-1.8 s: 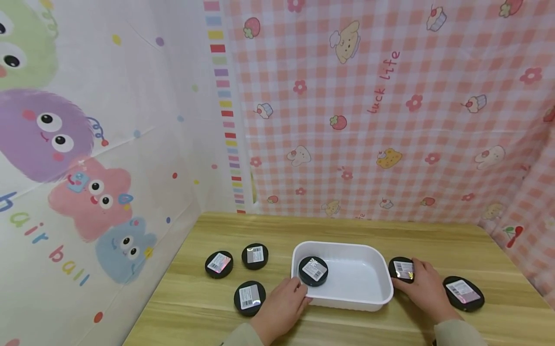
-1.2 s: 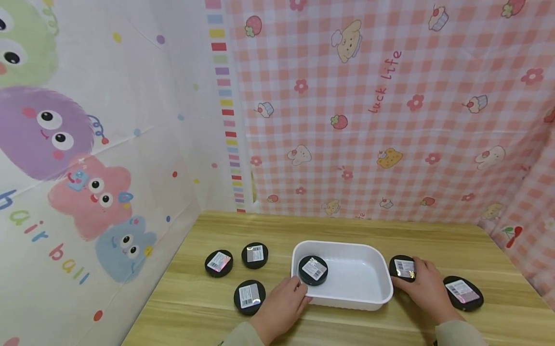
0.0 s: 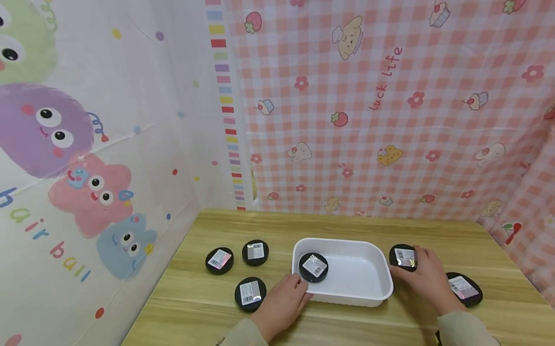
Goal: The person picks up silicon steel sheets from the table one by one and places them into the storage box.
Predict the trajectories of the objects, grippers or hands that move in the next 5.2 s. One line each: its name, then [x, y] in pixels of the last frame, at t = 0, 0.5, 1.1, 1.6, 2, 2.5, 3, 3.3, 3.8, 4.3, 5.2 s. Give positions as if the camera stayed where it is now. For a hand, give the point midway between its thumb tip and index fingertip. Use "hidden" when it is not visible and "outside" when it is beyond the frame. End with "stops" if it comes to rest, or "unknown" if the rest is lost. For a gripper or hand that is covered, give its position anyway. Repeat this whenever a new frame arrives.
black round labeled disc: [403, 258] [400, 254] [391, 251] [383, 251] [379, 251] [372, 252] [369, 253] [366, 252] [358, 251] [352, 249] [344, 249]
right hand: [395, 252] [391, 250] [382, 246] [373, 247] [369, 248] [361, 248] [358, 248] [355, 249] [347, 247] [342, 247] [335, 247]

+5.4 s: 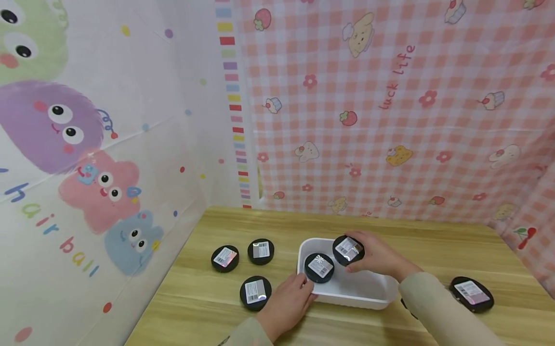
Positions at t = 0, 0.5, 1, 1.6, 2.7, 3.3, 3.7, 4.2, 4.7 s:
black round labeled disc: [349, 250] [341, 248] [336, 249] [329, 251] [323, 256] [322, 259] [320, 260] stops
right hand: [339, 247] [333, 246] [328, 246] [323, 248] [318, 254] [317, 257] [314, 259] stops

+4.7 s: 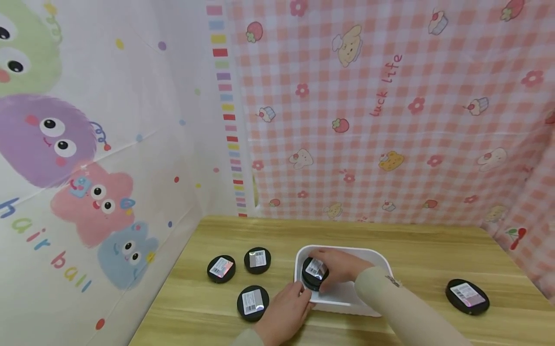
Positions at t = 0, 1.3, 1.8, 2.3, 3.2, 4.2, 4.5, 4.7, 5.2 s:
right hand: [310, 268] [318, 265] [327, 264] [332, 264] [344, 264] [367, 269] [369, 271] [371, 273] [374, 273]

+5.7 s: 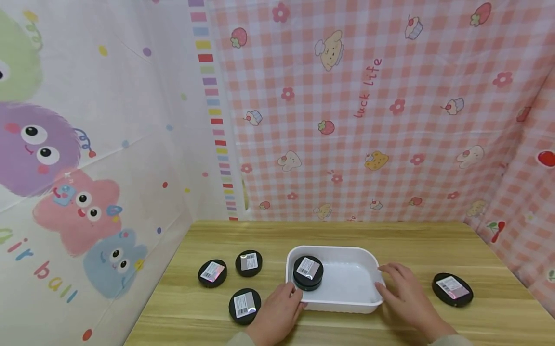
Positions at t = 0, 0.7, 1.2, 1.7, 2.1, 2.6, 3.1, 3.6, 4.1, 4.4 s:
right hand: [371, 272] [388, 269] [398, 268] [408, 269] [417, 269] [421, 270] [429, 272] [435, 275] stops

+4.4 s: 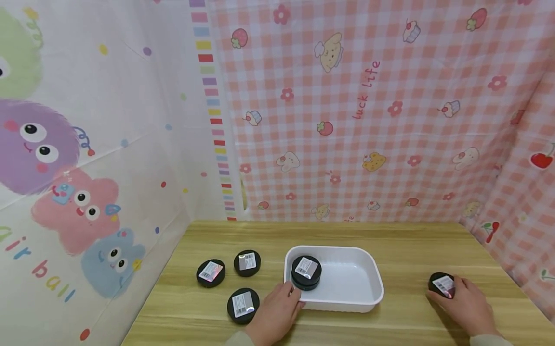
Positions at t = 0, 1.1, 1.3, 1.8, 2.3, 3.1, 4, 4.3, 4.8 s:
black round labeled disc: [445, 286] [445, 286] [445, 287] [445, 286] [437, 282] [426, 281] [417, 273] [410, 269] [405, 266]
right hand: [432, 278] [434, 280] [435, 281] [435, 281] [427, 276] [417, 274] [408, 266] [402, 263] [397, 261]

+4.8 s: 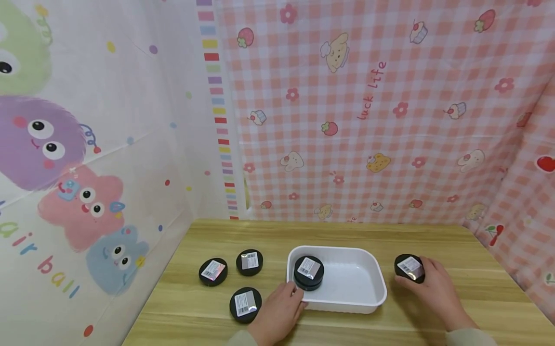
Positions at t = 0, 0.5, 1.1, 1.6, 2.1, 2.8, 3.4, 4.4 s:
black round labeled disc: [409, 268] [402, 265] [391, 264] [379, 264] [369, 263] [356, 259] [348, 257] [341, 261]
right hand: [401, 262] [394, 259] [382, 259] [372, 260] [361, 260] [348, 257] [340, 253] [333, 259]

